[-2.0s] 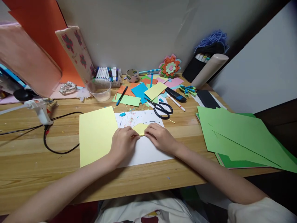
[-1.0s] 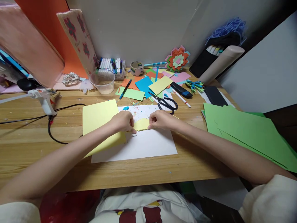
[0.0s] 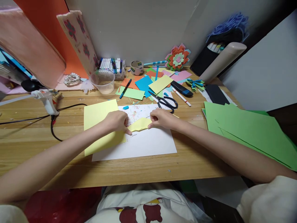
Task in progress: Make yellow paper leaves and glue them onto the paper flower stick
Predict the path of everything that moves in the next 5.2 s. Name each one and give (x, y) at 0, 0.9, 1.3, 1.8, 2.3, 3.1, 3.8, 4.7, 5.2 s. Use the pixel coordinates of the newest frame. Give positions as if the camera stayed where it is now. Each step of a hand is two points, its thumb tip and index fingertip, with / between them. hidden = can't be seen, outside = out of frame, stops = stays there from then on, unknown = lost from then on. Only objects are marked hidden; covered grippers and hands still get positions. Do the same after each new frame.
small folded yellow paper leaf: (140, 125) (149, 123) (151, 123) (144, 122) (146, 129) (144, 133) (144, 135) (143, 135) (148, 133)
left hand: (131, 134)/(124, 125) (147, 130)/(138, 125) (147, 129)/(138, 125) (135, 130)/(137, 131) (137, 125)/(139, 127) (138, 130)/(138, 132) (134, 139)/(139, 133) (130, 141)/(128, 141) (144, 132)/(139, 131)
right hand: (148, 127)/(156, 123) (154, 127)/(162, 123) (162, 124)/(165, 122) (154, 126)/(150, 127) (153, 124)/(151, 125) (150, 127)/(148, 127) (156, 133)/(148, 129) (158, 133)/(150, 130) (163, 133)/(155, 128)

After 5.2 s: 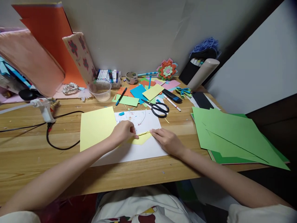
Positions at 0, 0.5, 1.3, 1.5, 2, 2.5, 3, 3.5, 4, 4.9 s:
small folded yellow paper leaf: (142, 138) (143, 137) (142, 126) (141, 128) (140, 129) (140, 129) (137, 130) (138, 130) (139, 130) (139, 127)
left hand: (139, 137)/(134, 135) (137, 136)/(135, 136) (138, 127)/(135, 130) (135, 131)/(134, 133) (139, 134)/(138, 134) (138, 135)/(133, 133) (127, 137)/(123, 134) (124, 138)/(119, 134) (122, 137)/(118, 132) (137, 131)/(136, 132)
right hand: (157, 137)/(149, 133) (154, 130)/(150, 125) (147, 126)/(145, 129) (145, 131)/(144, 133) (143, 133)/(143, 132) (145, 134)/(149, 129) (146, 134)/(151, 130) (151, 132)/(155, 129) (157, 130)/(160, 128) (144, 130)/(142, 131)

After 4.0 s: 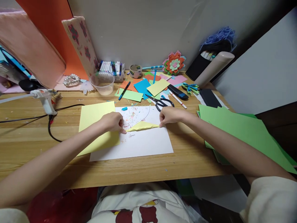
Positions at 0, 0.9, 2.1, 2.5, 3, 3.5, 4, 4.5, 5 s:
left hand: (125, 133)/(120, 127) (141, 127)/(139, 128) (140, 125)/(141, 130) (137, 124)/(138, 126) (133, 125)/(137, 127) (130, 133)/(136, 130) (124, 134)/(130, 130) (136, 130)/(135, 126) (133, 126)/(135, 129)
right hand: (160, 127)/(164, 125) (148, 127)/(145, 127) (148, 126)/(145, 128) (145, 125)/(144, 126) (147, 128)/(142, 127) (148, 131)/(143, 129) (157, 134)/(152, 131) (157, 134)/(151, 132) (147, 128)/(147, 126)

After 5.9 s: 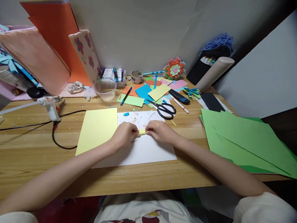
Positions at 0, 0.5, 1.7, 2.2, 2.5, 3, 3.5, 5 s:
left hand: (137, 134)/(139, 136) (140, 137)/(134, 132) (137, 136)/(136, 137) (139, 133)/(142, 129) (138, 130)/(140, 129) (140, 132)/(141, 135) unknown
right hand: (148, 132)/(147, 134) (147, 132)/(153, 128) (148, 132)/(148, 133) (149, 131)/(147, 133) (149, 130)/(145, 129) (148, 132)/(145, 133) (147, 132)/(143, 132) (146, 135)/(146, 136)

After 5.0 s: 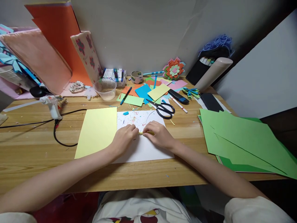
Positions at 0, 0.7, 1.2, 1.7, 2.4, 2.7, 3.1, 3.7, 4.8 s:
small folded yellow paper leaf: (141, 133) (141, 133) (141, 133) (142, 125) (159, 105) (163, 108) (162, 109) (160, 107) (160, 110)
left hand: (133, 133)/(135, 135) (136, 133)/(135, 134) (139, 134)/(138, 133) (138, 126)/(140, 128) (163, 102)/(160, 106) (163, 105)/(164, 106) (163, 108)/(162, 109) (163, 110)/(160, 106) (162, 112)/(161, 112)
right hand: (144, 133)/(144, 135) (144, 134)/(145, 133) (144, 133)/(145, 131) (144, 129)/(143, 128) (161, 106)/(156, 110) (164, 106)/(160, 110) (164, 109)/(160, 112) (168, 106)/(166, 106) (163, 111)/(161, 106)

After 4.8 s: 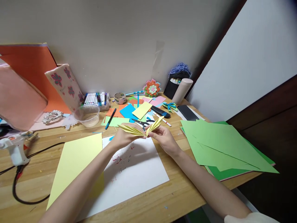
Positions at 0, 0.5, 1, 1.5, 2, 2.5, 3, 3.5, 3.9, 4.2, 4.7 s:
small folded yellow paper leaf: (145, 134) (146, 132) (147, 142) (147, 128) (146, 131) (145, 131) (149, 127) (146, 131) (141, 135) stops
left hand: (147, 137)/(146, 136) (147, 134)/(145, 133) (146, 145)/(146, 144) (144, 123)/(144, 127) (143, 123)/(140, 128) (139, 120)/(133, 130) (140, 124)/(137, 123) (141, 130)/(141, 129) (145, 129)/(143, 131) (144, 130)/(142, 132) (141, 125)/(138, 131)
right hand: (148, 134)/(146, 129) (149, 134)/(148, 132) (148, 145)/(147, 147) (149, 131)/(148, 131) (146, 134)/(146, 132) (146, 134)/(146, 132) (150, 127)/(148, 125) (147, 133)/(145, 133) (141, 141)/(139, 140) (141, 141)/(139, 142) (141, 142)/(139, 143)

